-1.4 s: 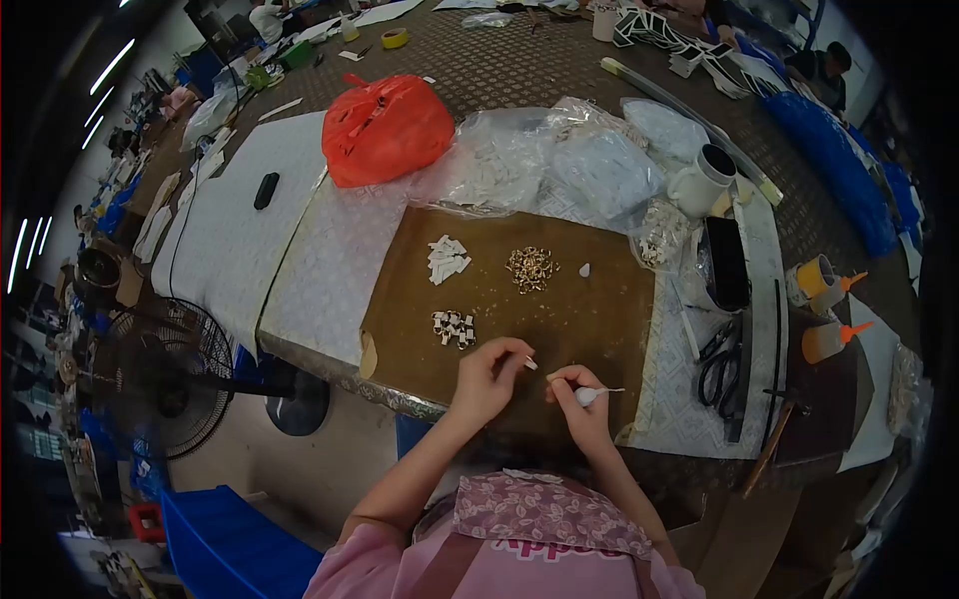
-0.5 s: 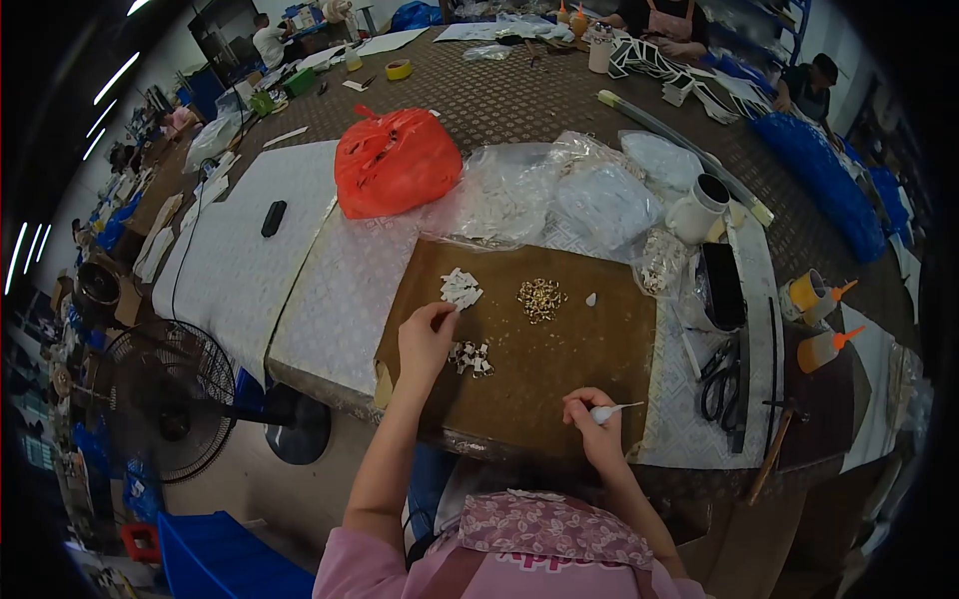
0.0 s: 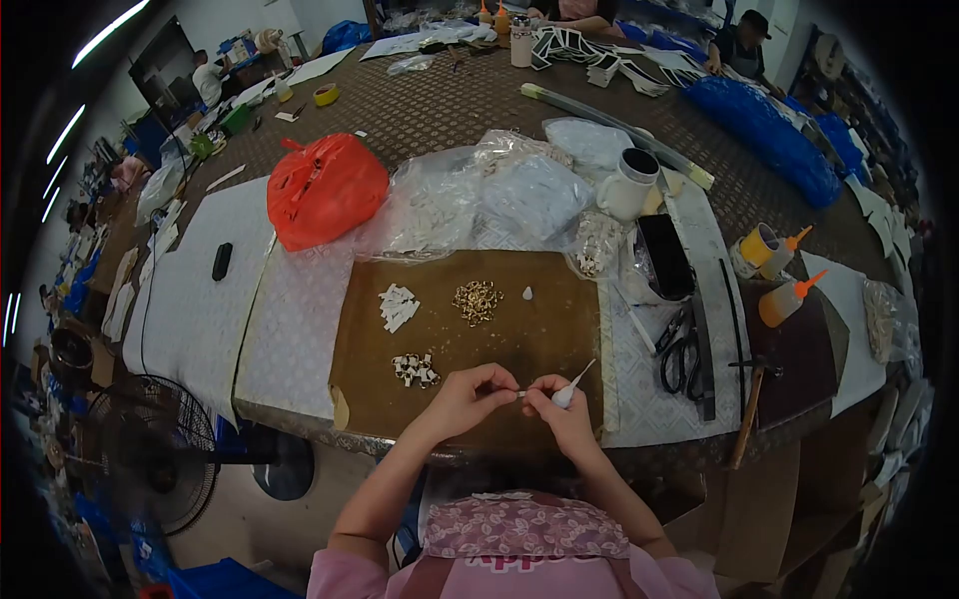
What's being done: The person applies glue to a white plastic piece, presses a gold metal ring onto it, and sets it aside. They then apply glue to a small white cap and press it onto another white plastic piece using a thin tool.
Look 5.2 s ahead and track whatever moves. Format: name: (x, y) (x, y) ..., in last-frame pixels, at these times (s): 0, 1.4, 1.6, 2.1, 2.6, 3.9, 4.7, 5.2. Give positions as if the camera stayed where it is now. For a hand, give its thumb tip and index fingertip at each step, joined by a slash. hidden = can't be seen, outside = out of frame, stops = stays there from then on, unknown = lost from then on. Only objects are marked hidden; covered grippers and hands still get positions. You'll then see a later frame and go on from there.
small white glue bottle with thin tip: (563, 397) (544, 411) (538, 420) (553, 430) (584, 409) (587, 427) stops
small white plastic strip: (520, 394) (493, 423) (491, 428) (503, 416) (514, 404) (510, 411) stops
gold metal ring: (524, 395) (499, 424) (495, 430) (506, 417) (517, 404) (510, 414) stops
left hand: (509, 397)/(509, 390) (484, 424)/(497, 413) (481, 430)/(490, 419) (507, 436)/(511, 422) (504, 407)/(506, 395) (499, 412)/(500, 401) stops
right hand: (532, 392)/(530, 391) (509, 419)/(503, 414) (503, 430)/(500, 420) (522, 436)/(522, 433) (567, 418)/(583, 396) (586, 439)/(590, 415) stops

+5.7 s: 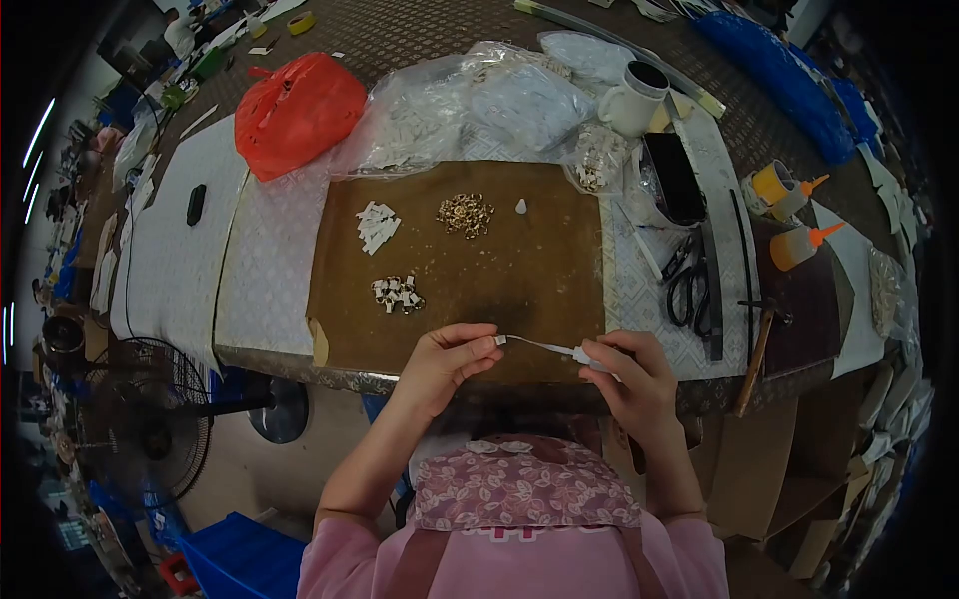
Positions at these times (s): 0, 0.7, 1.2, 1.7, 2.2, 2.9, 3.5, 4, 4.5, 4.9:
small white glue bottle with thin tip: (589, 358) (585, 358) (577, 360) (603, 322) (580, 320) (572, 313) (563, 314) stops
right hand: (588, 374)/(590, 348) (584, 373)/(584, 348) (581, 376)/(579, 351) (615, 320)/(602, 303) (586, 318)/(580, 303) (577, 310)/(572, 294) unknown

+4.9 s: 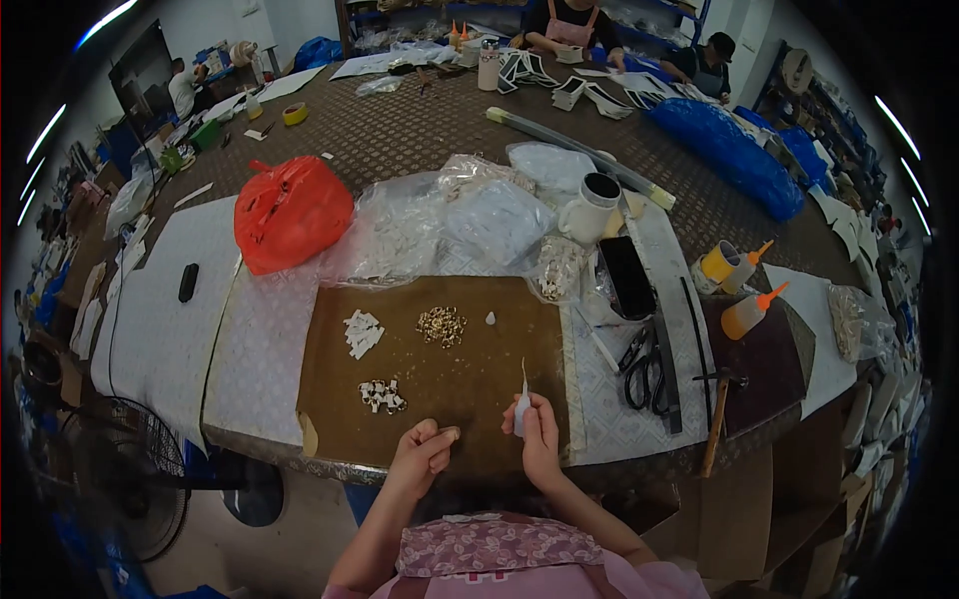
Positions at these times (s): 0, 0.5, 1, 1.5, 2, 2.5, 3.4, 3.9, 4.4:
small white glue bottle with thin tip: (523, 413) (522, 413) (522, 413) (521, 413) (526, 438) (521, 443) (530, 432) stops
small white plastic strip: hidden hidden hidden hidden (475, 436) (489, 444) (439, 401) (412, 377) (412, 377)
gold metal ring: hidden hidden hidden hidden hidden (490, 444) (438, 398) (411, 372) (411, 372)
small white conical cap: (490, 317) (490, 317) (490, 317) (490, 317) (490, 317) (490, 317) (490, 317) (497, 317) (498, 352)
left hand: (451, 435)/(424, 443) (451, 433)/(424, 443) (451, 434)/(423, 444) (451, 434)/(423, 444) (472, 441)/(470, 435) (481, 448)/(481, 440) (448, 345)/(441, 320) (503, 320)/(498, 304) (492, 349)/(494, 338)
right hand: (529, 410)/(517, 401) (529, 409)/(516, 400) (528, 410)/(517, 398) (531, 410)/(516, 401) (495, 441)/(496, 430) (495, 445)/(497, 442) (501, 430)/(504, 424) stops

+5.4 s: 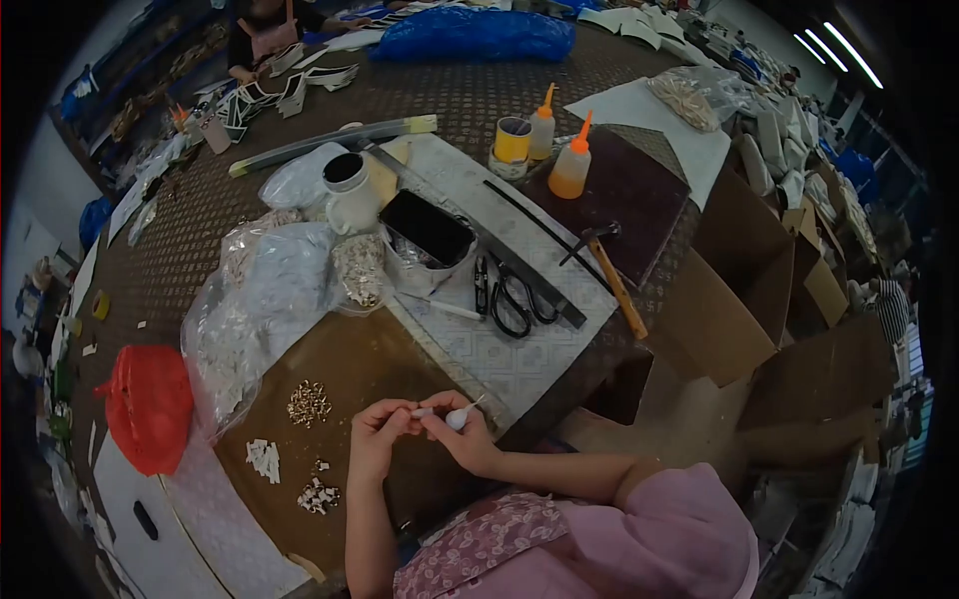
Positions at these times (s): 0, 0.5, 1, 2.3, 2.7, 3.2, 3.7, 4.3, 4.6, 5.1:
small white glue bottle with thin tip: (457, 419) (452, 419) (454, 419) (453, 393) (352, 333) (342, 339) stops
small white conical cap: (420, 413) (416, 419) (415, 417) (396, 403) (329, 383) (336, 388) (335, 390) (345, 385) (356, 389) (375, 396)
left hand: (406, 414)/(411, 408) (402, 413)/(411, 413) (403, 415)/(412, 414) (391, 404)/(387, 396) (332, 392)/(327, 382) (339, 391)/(331, 382) (336, 393)/(330, 384) (349, 390)/(347, 381) (369, 394)/(363, 389) (362, 394)/(346, 382)
right hand: (426, 420)/(424, 407) (423, 420)/(420, 413) (424, 419)/(421, 410) (425, 392)/(419, 373) (346, 351)/(338, 332) (336, 355)/(332, 333) (336, 359)/(333, 327) (344, 340)/(338, 321) (367, 319)/(358, 309) (564, 170)/(581, 160)

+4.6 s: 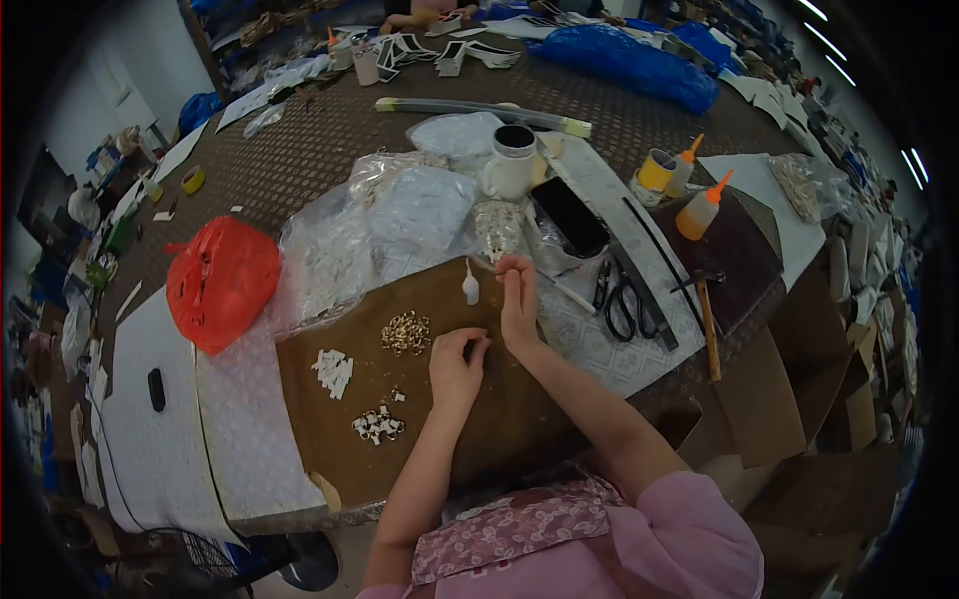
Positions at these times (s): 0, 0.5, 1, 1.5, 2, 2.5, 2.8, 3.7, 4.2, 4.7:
orange-nozzle squeeze bottle of amber liquid: (698, 214) (704, 215) (694, 213) (577, 395) (534, 419) (513, 417) (508, 434) (546, 380) (549, 371) (553, 350)
left hand: (483, 342)/(479, 335) (484, 337)/(476, 320) (463, 340)/(465, 330) (547, 330)/(557, 308) (517, 341)/(532, 324) (482, 324)/(501, 348) (462, 316)/(501, 348) (526, 357)/(533, 350) (527, 356)/(535, 343) (514, 356)/(509, 343)
right hand: (511, 272)/(503, 261) (705, 210)/(718, 208) (723, 190)/(725, 184) (603, 336)/(579, 333) (533, 355)/(517, 349) (498, 355)/(492, 345) (497, 361)/(494, 358) (560, 313)/(559, 315) (569, 303)/(565, 306) (555, 302)/(551, 307)

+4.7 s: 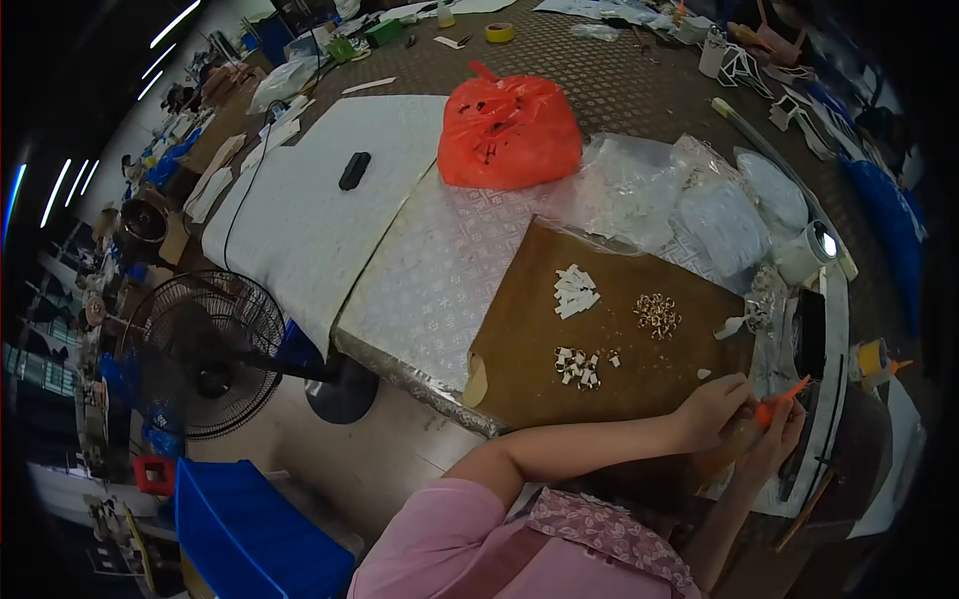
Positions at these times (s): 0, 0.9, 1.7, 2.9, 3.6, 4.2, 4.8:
small white conical cap: (703, 373) hidden hidden hidden (723, 348) stops
orange-nozzle squeeze bottle of amber liquid: (745, 430) (746, 432) (813, 465) (883, 410) stops
left hand: (738, 413)/(747, 403) (752, 387)/(752, 396) (750, 379)/(760, 373) (724, 316)/(728, 308) (728, 329)/(730, 316) (730, 338)/(730, 324) (735, 335)/(737, 318)
right hand: (788, 400)/(779, 400) (795, 393)/(792, 394) (855, 466)/(851, 464) (715, 379)/(720, 369) (738, 362)/(753, 353) (740, 360)/(755, 355) (748, 356)/(757, 342)

